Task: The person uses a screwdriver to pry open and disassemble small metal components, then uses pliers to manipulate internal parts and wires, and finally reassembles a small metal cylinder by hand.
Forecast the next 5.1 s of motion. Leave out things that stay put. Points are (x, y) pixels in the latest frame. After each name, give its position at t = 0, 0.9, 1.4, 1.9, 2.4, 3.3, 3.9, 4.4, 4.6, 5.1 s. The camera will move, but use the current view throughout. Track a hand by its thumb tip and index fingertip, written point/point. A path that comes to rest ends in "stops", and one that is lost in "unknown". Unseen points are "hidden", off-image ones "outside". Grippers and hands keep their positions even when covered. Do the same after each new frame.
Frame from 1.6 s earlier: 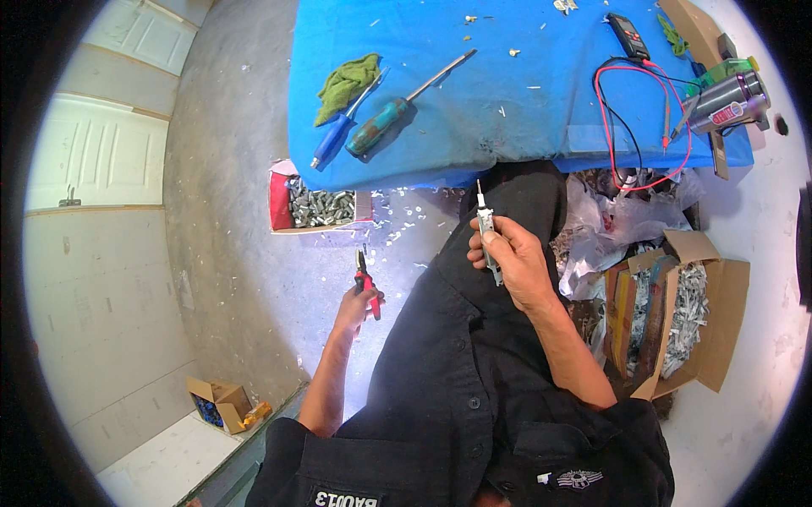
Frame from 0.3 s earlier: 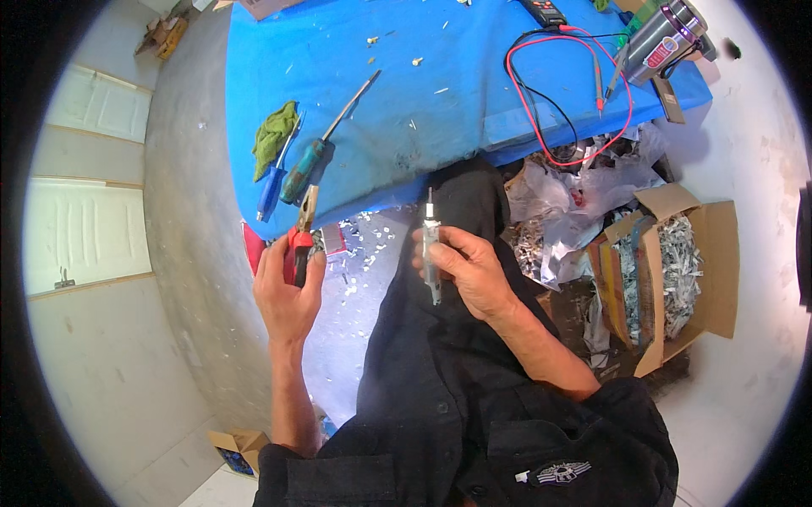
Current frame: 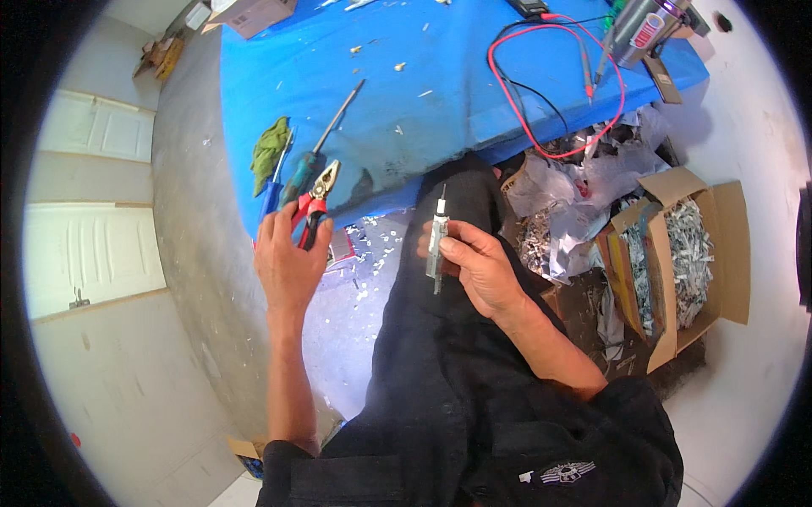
red-handled pliers: (316, 203) (348, 141) (269, 126) stops
green-handled screwdriver: (316, 150) (316, 150) (316, 150) (316, 150) (316, 150) (310, 161) (308, 171) (329, 223) (325, 231) (318, 235)
long grey and white component housing: (438, 243) (483, 228) (488, 223) (481, 190) (443, 158) (427, 188) (418, 180) (417, 176) (412, 176) (408, 178)
left hand: (324, 223)/(296, 204) (357, 160)/(328, 142) (283, 131)/(259, 132) (304, 157)/(283, 144) (313, 183)/(298, 167) (314, 186)/(299, 170) (307, 200)/(297, 183) (310, 263)/(303, 240) (305, 265)/(299, 243) (298, 275)/(292, 248)
right hand: (444, 241)/(427, 228) (500, 219)/(470, 211) (497, 217)/(478, 208) (489, 188)/(483, 176) (458, 166)/(458, 152) (451, 198)/(439, 187) (427, 200)/(420, 199) (423, 191)/(423, 205) (421, 184)/(419, 203) (415, 191)/(417, 207)

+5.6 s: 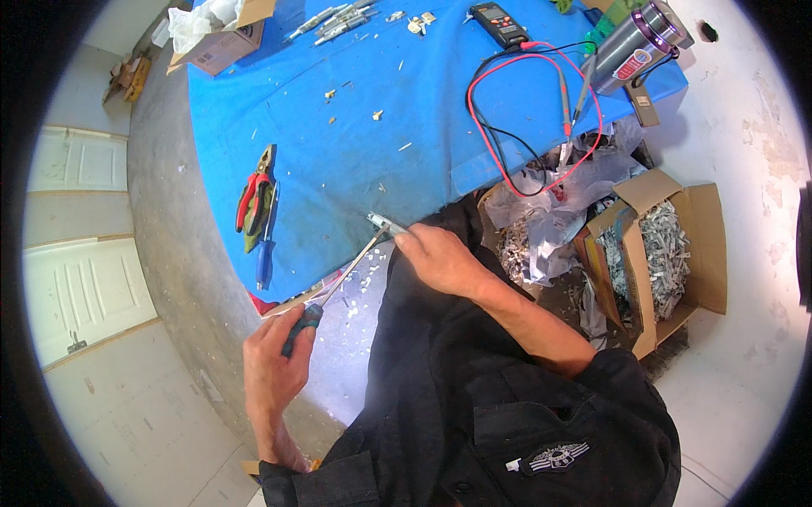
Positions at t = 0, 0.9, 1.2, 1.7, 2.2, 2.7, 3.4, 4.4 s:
left hand: (308, 332)/(300, 310) (323, 329)/(311, 308) (320, 329)/(311, 308) (326, 326)/(311, 303) (321, 324)/(308, 303) (328, 330)/(324, 306) (321, 324)/(315, 296) (321, 315)/(314, 301)

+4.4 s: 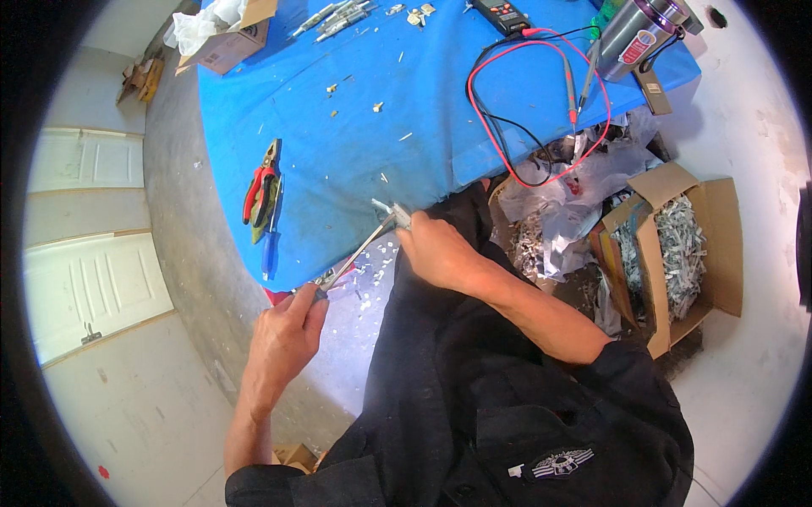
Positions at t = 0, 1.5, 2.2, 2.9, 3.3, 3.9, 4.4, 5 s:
green-handled screwdriver: (325, 288) (336, 292) (328, 291) (357, 282) (380, 276) (364, 314) (382, 332) (378, 337)
long grey and white component housing: (397, 214) (401, 213) (402, 215) (387, 236) (380, 246) (430, 245) (425, 243) (417, 252)
small metal cylinder: hidden hidden hidden hidden hidden (435, 230) (449, 239) (435, 252)
left hand: (320, 305)/(314, 291) (330, 306)/(330, 307) (325, 305)/(317, 295) (352, 293)/(353, 288) (383, 284)/(390, 278) (362, 320)/(366, 324) (379, 337)/(378, 337) (378, 342)/(378, 342)
right hand: (399, 235)/(418, 236) (403, 233)/(422, 231) (404, 233)/(422, 232) (385, 252)/(404, 270) (382, 261)/(396, 288) (442, 226)/(421, 228) (439, 244)/(436, 232) (424, 259)/(424, 247)

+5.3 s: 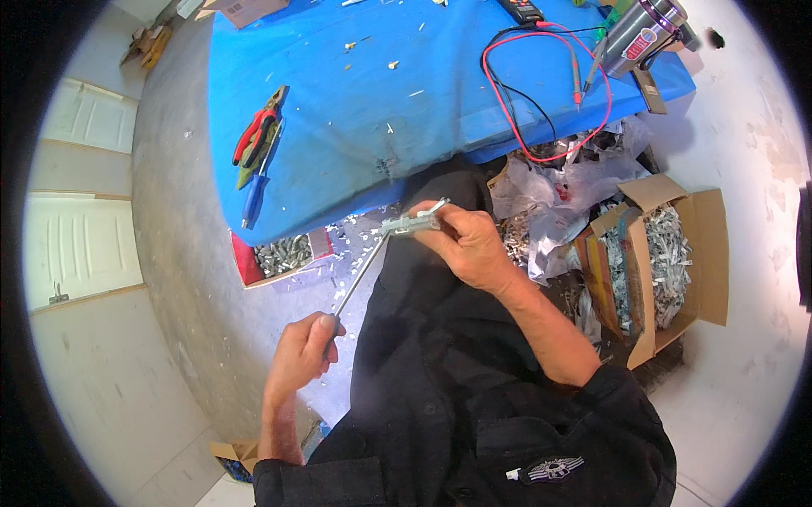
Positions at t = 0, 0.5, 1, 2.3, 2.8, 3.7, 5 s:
green-handled screwdriver: (337, 313) (366, 300) (369, 304) (297, 197) (296, 168) stops
long grey and white component housing: (409, 224) (409, 205) (414, 210) (405, 244) (411, 238) (397, 253) (403, 278)
small metal cylinder: (428, 222) (427, 208) (435, 206) (424, 231) (427, 231) (414, 254) (421, 277)
left hand: (327, 317)/(340, 338) (366, 313)/(364, 322) (369, 314)/(368, 325) (302, 214)/(286, 214) (391, 261)/(376, 233) (394, 282)/(390, 272) (406, 303)/(404, 296)
right hand: (420, 236)/(417, 217) (413, 219)/(416, 195) (419, 217)/(427, 204) (411, 246)/(409, 226) (416, 246)/(414, 229) (403, 275)/(413, 262) (423, 284)/(410, 263)

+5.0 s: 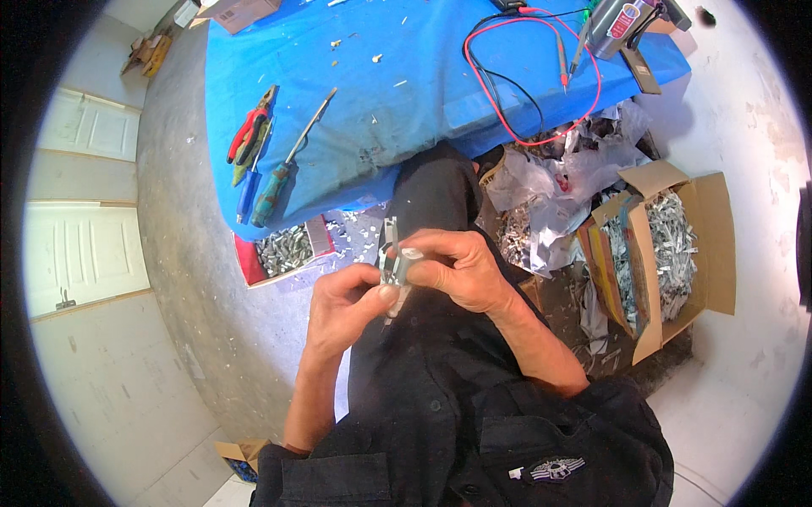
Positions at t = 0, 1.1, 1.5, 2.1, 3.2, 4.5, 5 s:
long grey and white component housing: (390, 264) (378, 238) (343, 240) (680, 203) hidden hidden hidden
small metal cylinder: (406, 262) (446, 251) (448, 241) (487, 223) (397, 247) (406, 279) (397, 276)
left hand: (394, 290)/(392, 283) (381, 242)/(395, 246) (339, 235)/(354, 235) (542, 206)/(518, 137) (385, 257)/(393, 242) (385, 275)/(384, 266) (381, 277)/(380, 269)
right hand: (407, 269)/(395, 248) (418, 250)/(409, 246) (462, 222)/(439, 211) (508, 201)/(482, 201) (407, 261)/(400, 237) (414, 269)/(388, 265) (402, 278)/(387, 273)

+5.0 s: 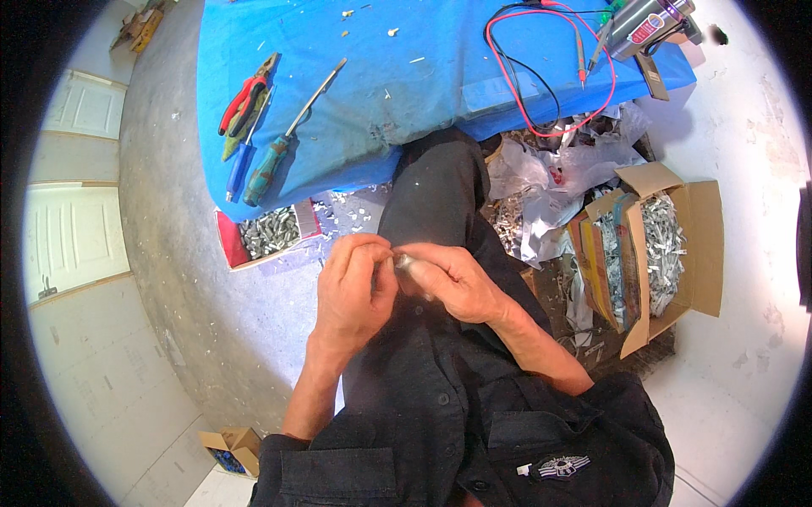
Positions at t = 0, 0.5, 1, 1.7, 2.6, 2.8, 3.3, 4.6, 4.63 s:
small metal cylinder: (405, 264) (408, 262) (404, 262) (423, 261) (411, 260) (412, 264) (413, 269) stops
left hand: (387, 264)/(388, 256) (394, 272)/(392, 259) (390, 268)/(386, 261) (299, 251)/(295, 254) (379, 270)/(373, 253) (391, 269)/(388, 252) (390, 275)/(387, 269) (392, 275)/(392, 264) (391, 274)/(391, 264)
right hand: (412, 266)/(393, 260) (413, 263)/(399, 278) (403, 272)/(406, 278) (414, 274)/(406, 250) (408, 273)/(401, 246) (408, 274)/(401, 250) (410, 274)/(403, 256) stops

